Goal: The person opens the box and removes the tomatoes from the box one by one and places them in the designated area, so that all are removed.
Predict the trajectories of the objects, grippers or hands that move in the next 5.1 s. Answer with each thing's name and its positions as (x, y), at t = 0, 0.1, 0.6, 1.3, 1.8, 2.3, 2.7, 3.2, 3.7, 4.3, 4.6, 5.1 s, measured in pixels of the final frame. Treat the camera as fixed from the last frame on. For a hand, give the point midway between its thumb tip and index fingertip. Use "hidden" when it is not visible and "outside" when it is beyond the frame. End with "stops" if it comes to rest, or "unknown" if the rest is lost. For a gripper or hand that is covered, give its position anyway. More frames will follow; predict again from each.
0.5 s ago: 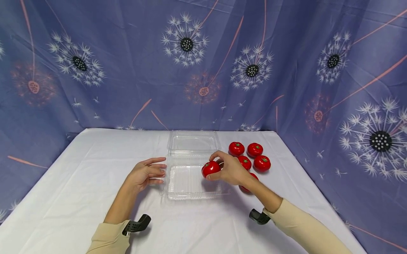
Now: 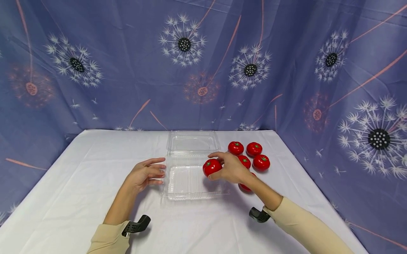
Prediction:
red tomato: (212, 168) (212, 167) (216, 165) (221, 161) (231, 159) (243, 157) (256, 160) (269, 167) (269, 175) stops
right hand: (208, 168) (208, 168) (211, 166) (218, 162) (227, 160) (241, 157) (253, 159) (265, 169) (267, 178) stops

